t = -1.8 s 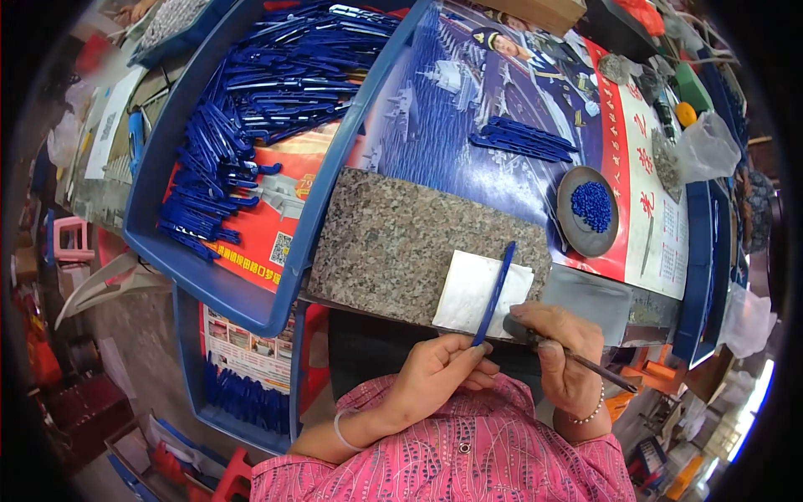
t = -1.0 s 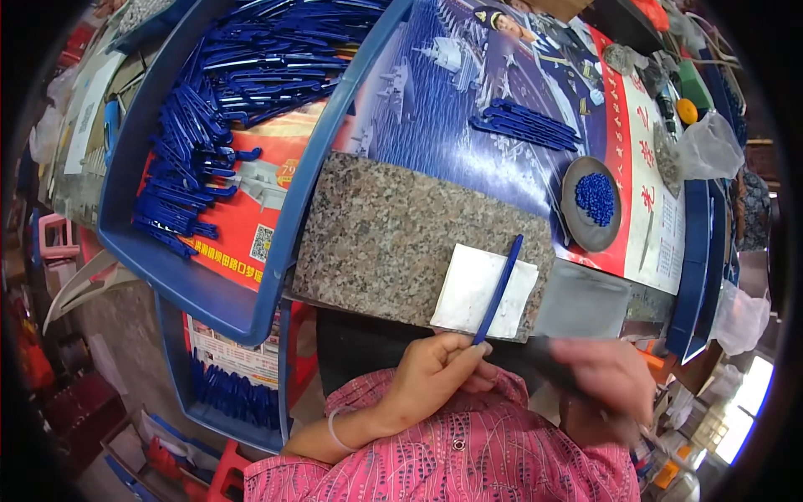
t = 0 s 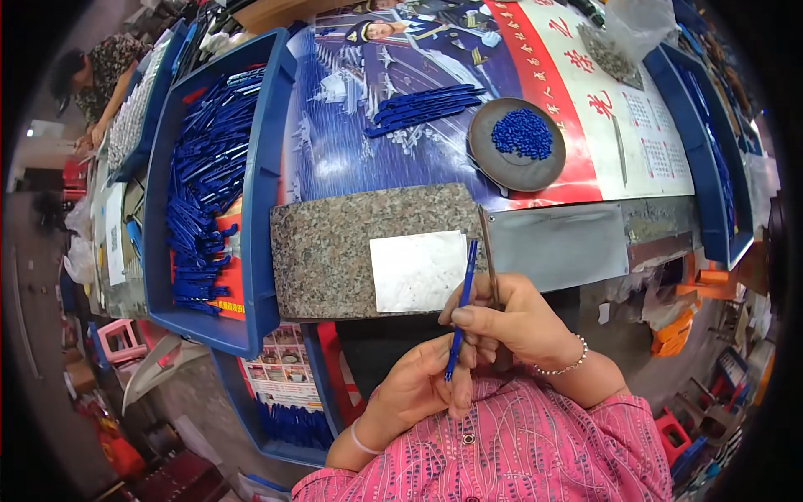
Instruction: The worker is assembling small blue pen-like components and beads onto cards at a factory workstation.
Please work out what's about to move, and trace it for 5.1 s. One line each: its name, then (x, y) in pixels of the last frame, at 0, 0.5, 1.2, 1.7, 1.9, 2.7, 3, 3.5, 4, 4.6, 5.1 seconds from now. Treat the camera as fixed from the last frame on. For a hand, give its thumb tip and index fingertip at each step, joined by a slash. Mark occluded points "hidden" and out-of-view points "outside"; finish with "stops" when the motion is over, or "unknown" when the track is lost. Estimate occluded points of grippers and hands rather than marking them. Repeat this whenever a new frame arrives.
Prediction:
long blue plastic pen-like part: (462, 311) (469, 311) (475, 314) (484, 318) (488, 325) (488, 303) (486, 300) (494, 295) (498, 293) (514, 313) (534, 325)
dark-handled screwdriver: (494, 289) (496, 288) (503, 291) (510, 295) (514, 307) (515, 285) (510, 283) (518, 275) (524, 277) (546, 290) (560, 308)
left hand: (436, 343)/(472, 355) (442, 336)/(472, 353) (445, 347)/(481, 365) (458, 351)/(481, 360) (464, 357)/(485, 365) (465, 338)/(491, 339) (465, 336)/(490, 336) (482, 348)/(497, 331) (487, 351)/(490, 324) (481, 363)/(484, 348) (499, 367)/(501, 360)
right hand: (457, 314)/(450, 318) (461, 323)/(460, 319) (468, 323)/(469, 323) (483, 317)/(471, 323) (485, 330)/(473, 332) (488, 295)/(475, 295) (485, 291)/(474, 293) (497, 281)/(482, 284) (493, 291)/(494, 288) (516, 299)/(515, 302) (540, 309)/(539, 316)

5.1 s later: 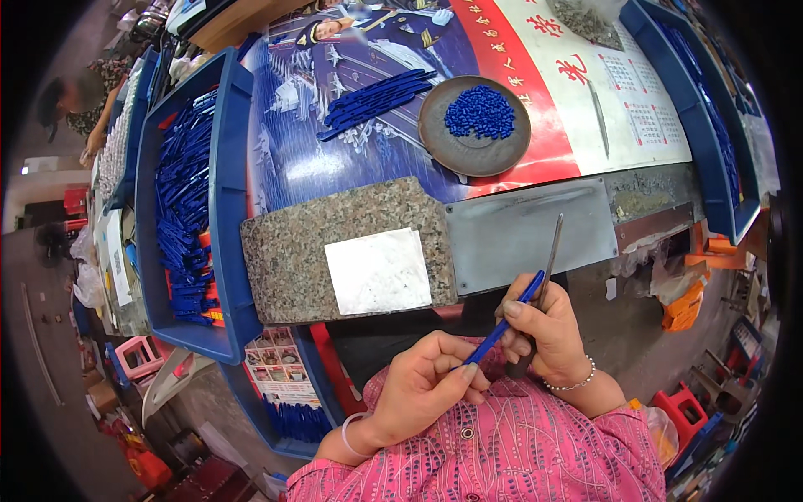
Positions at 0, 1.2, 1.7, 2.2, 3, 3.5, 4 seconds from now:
long blue plastic pen-like part: (507, 320) (514, 328) (517, 324) (506, 324) (417, 351) (429, 355) (431, 342)
dark-handled screwdriver: (540, 299) (553, 298) (558, 298) (549, 295) (536, 118) stops
thin flat metal blade tool: (598, 120) (598, 120) (598, 120) (598, 120) (598, 120) (602, 108) (524, 274)
left hand: (471, 366)/(474, 357) (474, 370)/(471, 355) (472, 366)/(473, 349) (481, 360)/(479, 334) (408, 324)/(439, 321) (419, 330)/(455, 319) (426, 314)/(453, 307)
right hand: (511, 304)/(512, 310) (527, 315)/(523, 310) (533, 315)/(525, 308) (527, 307)/(516, 304) (588, 100)/(589, 70) (624, 115)/(608, 92) (538, 289)/(549, 273)

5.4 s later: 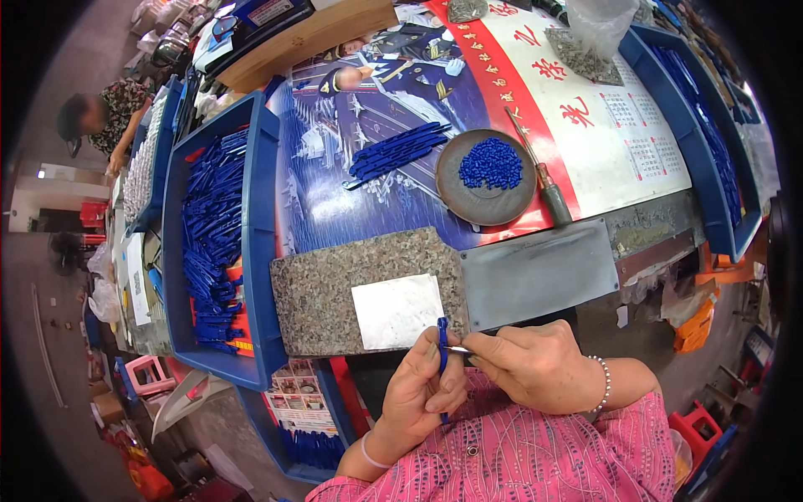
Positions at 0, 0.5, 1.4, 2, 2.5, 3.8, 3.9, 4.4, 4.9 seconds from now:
long blue plastic pen-like part: (443, 366) (444, 366) (430, 366) (426, 364) (427, 362) (425, 368) (423, 366) (439, 353) (416, 363)
thin flat metal blade tool: (474, 353) (475, 351) (460, 368) (453, 369) (453, 363) (448, 376) (448, 374) (599, 170) (585, 172)
left hand: (429, 349)/(453, 336) (429, 350)/(450, 338) (423, 370)/(436, 353) (408, 356)/(429, 343) (408, 354)/(421, 334) (418, 375)/(427, 355) (420, 372)/(428, 353) (439, 360)/(445, 336) (411, 358)/(435, 348)
right hand: (486, 362)/(474, 339) (486, 361)/(473, 339) (471, 376)/(455, 351) (466, 378)/(443, 344) (463, 373)/(438, 337) (465, 390)/(437, 352) (463, 388)/(438, 353) (607, 180)/(600, 153) (567, 181)/(563, 150)

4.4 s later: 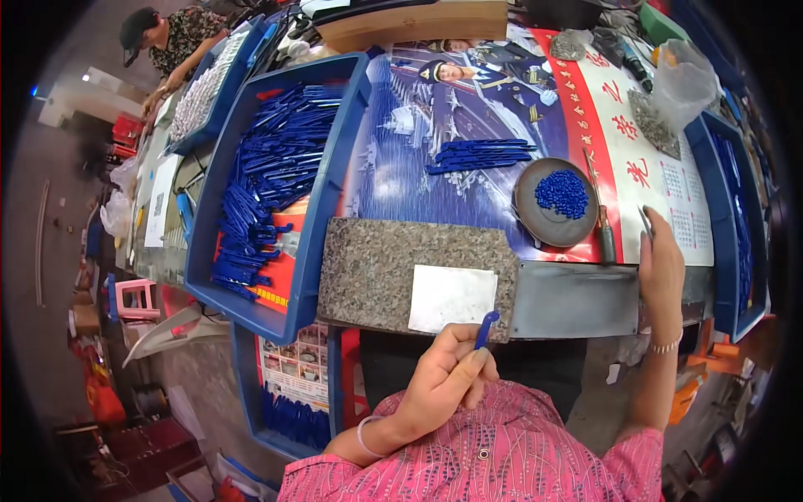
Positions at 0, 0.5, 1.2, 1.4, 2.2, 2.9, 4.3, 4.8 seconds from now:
long blue plastic pen-like part: (479, 348) (453, 353) (456, 353) (458, 348) (459, 348) (457, 363) (462, 398) (466, 399)
dark-handled screwdriver: (601, 207) (601, 207) (627, 260) (537, 321) (484, 353) (547, 329) (526, 329) (524, 335)
left hand: (479, 354)/(487, 333) (450, 347)/(473, 343) (460, 352)/(469, 354) (462, 345)/(477, 352) (464, 348)/(471, 368) (455, 361)/(468, 350) (481, 367)/(494, 377) (481, 373)/(493, 381)
right hand: (650, 237)/(650, 212) (619, 227)/(622, 200) (613, 271)/(620, 238) (513, 321)/(512, 315) (457, 342)/(456, 331) (518, 329)/(506, 322) (502, 349)/(497, 356) (496, 360)/(498, 361)

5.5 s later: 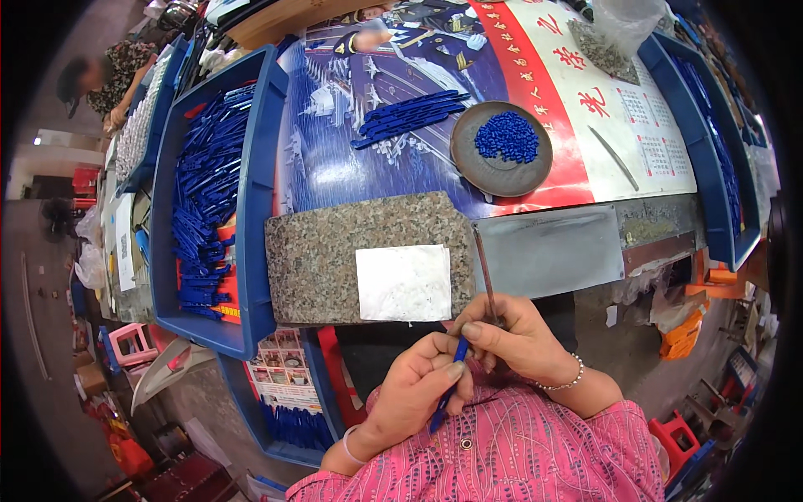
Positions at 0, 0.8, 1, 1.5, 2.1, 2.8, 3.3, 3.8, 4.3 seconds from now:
dark-handled screwdriver: (492, 304) (492, 309) (494, 309) (499, 312) (503, 313) (510, 314) (503, 313) (514, 314) (513, 312)
left hand: (458, 362)/(466, 355) (462, 374)/(462, 372) (462, 375)/(464, 371) (455, 356)/(472, 364) (458, 356)/(475, 365) (469, 370)/(474, 363) (467, 375)/(470, 366) (469, 373)/(462, 367) (468, 371)/(468, 354)
right hand: (468, 327)/(461, 332) (470, 332)/(465, 342) (471, 334)/(465, 344) (473, 333)/(475, 342) (474, 338)/(474, 341) (484, 334)/(473, 338) (479, 333)/(471, 339) (490, 340)/(483, 339) (488, 336)/(482, 337)

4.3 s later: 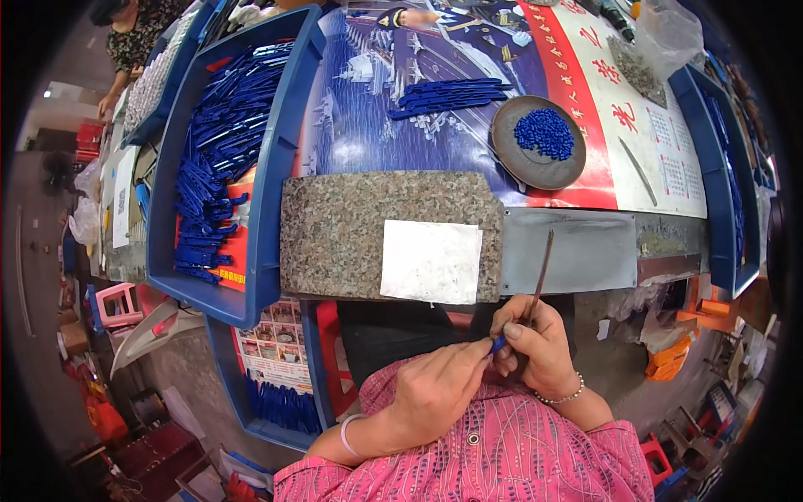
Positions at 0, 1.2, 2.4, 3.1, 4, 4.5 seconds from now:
long blue plastic pen-like part: (477, 360) (470, 379) (474, 372) (466, 385) stops
dark-handled screwdriver: (534, 304) (526, 322) (548, 326) (525, 320) (519, 322) (518, 319)
left hand: (483, 360)/(486, 342) (479, 374)/(477, 362) (482, 373)/(482, 360) (478, 373)/(483, 368) (472, 350)/(486, 367) (469, 346)/(485, 365)
right hand: (508, 325)/(501, 326) (496, 340)/(499, 344) (519, 353)/(507, 348) (495, 339)/(496, 345) (489, 344)/(496, 347) (489, 339)/(488, 339)

